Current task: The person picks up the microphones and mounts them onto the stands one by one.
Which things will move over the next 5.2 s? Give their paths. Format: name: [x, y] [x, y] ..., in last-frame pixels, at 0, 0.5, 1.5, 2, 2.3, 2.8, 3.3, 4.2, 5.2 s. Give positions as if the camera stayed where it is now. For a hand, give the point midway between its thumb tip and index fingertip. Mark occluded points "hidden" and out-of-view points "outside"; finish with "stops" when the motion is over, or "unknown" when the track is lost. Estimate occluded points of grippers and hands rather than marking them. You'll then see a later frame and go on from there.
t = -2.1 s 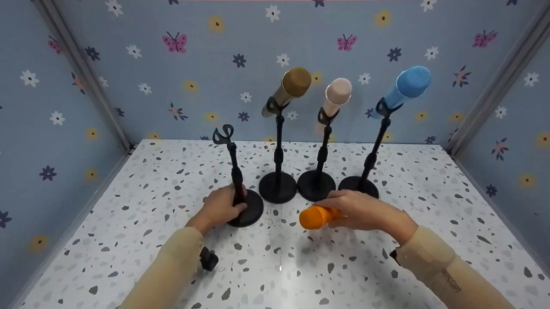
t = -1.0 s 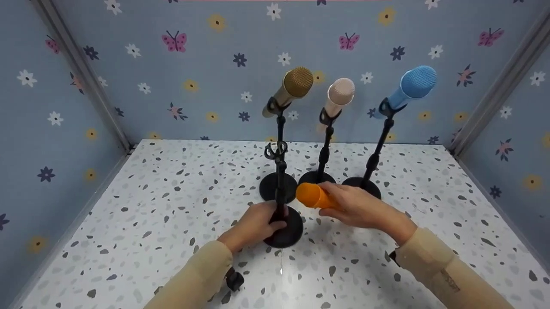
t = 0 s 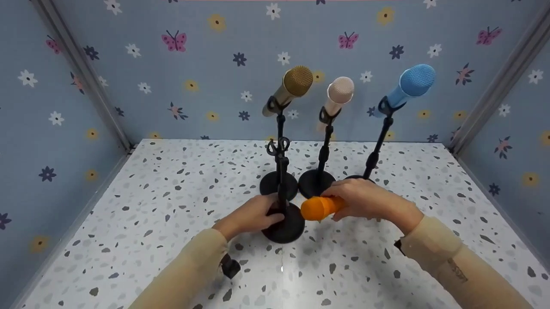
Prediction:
orange microphone: [324, 207] [320, 186] [345, 134] [350, 111] [348, 99] [306, 114] [304, 117] [285, 121] [289, 120]
left hand: [279, 206] [276, 181] [282, 172] [281, 174] [284, 172] stops
right hand: [322, 206] [318, 189] [330, 125] [337, 104] [331, 94] [288, 113] [278, 122] [267, 136] [269, 130]

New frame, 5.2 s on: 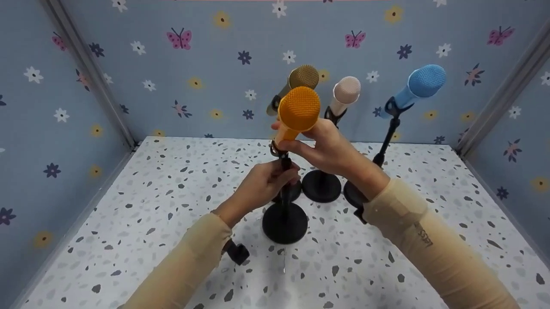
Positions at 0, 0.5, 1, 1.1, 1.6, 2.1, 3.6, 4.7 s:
orange microphone: [294, 120] [301, 123] [300, 125] [301, 125] [295, 130] [293, 133] [288, 137] [289, 136]
right hand: [274, 130] [286, 122] [285, 124] [286, 124] [281, 128] [278, 131] [296, 129] [289, 211]

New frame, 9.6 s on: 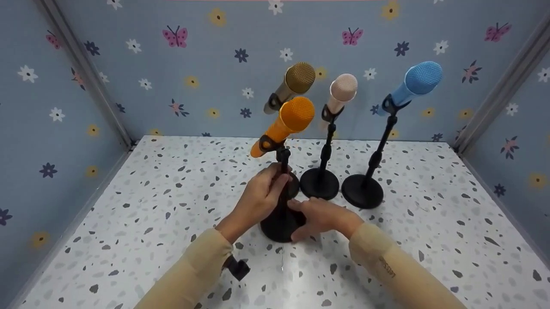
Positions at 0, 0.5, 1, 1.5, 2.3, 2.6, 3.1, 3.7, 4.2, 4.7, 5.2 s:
left hand: [284, 170] [284, 165] [284, 162] [283, 157] [281, 158] [280, 157] [280, 158] [281, 157] [282, 160] stops
right hand: [283, 215] [283, 216] [283, 217] [283, 215] [280, 204] [277, 190] [275, 188] [274, 185] [271, 188] stops

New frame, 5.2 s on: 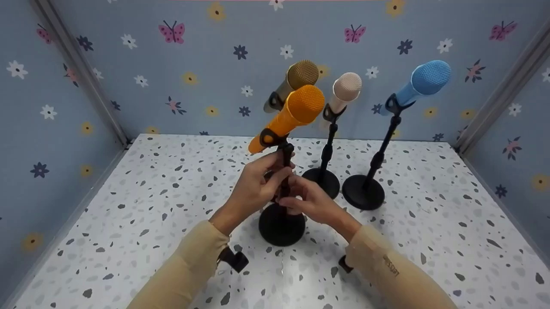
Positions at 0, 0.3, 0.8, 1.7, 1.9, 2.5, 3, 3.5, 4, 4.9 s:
orange microphone: [287, 118] [285, 119] [285, 119] [285, 119] [285, 119] [285, 119] [283, 119] [283, 118] [278, 120] [227, 105]
black microphone stand: [284, 189] [284, 189] [284, 189] [283, 190] [283, 190] [282, 190] [282, 190] [282, 190] [280, 191] [242, 177]
left hand: [286, 163] [285, 164] [287, 164] [282, 166] [279, 173] [272, 224] [264, 228] [265, 228] [263, 227] [231, 211]
right hand: [274, 191] [274, 192] [273, 191] [271, 192] [275, 192] [288, 219] [295, 229] [292, 232] [290, 230] [251, 208]

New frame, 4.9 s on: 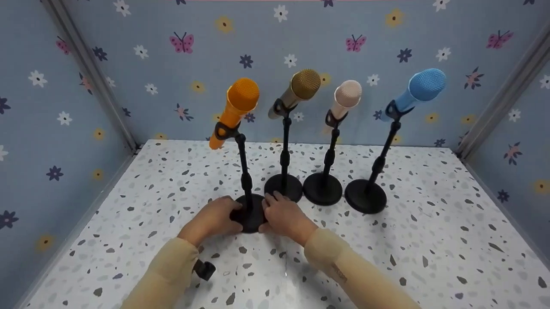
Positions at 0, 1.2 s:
orange microphone: [234, 112] [222, 98]
black microphone stand: [247, 181] [237, 165]
left hand: [236, 214] [230, 196]
right hand: [255, 211] [247, 193]

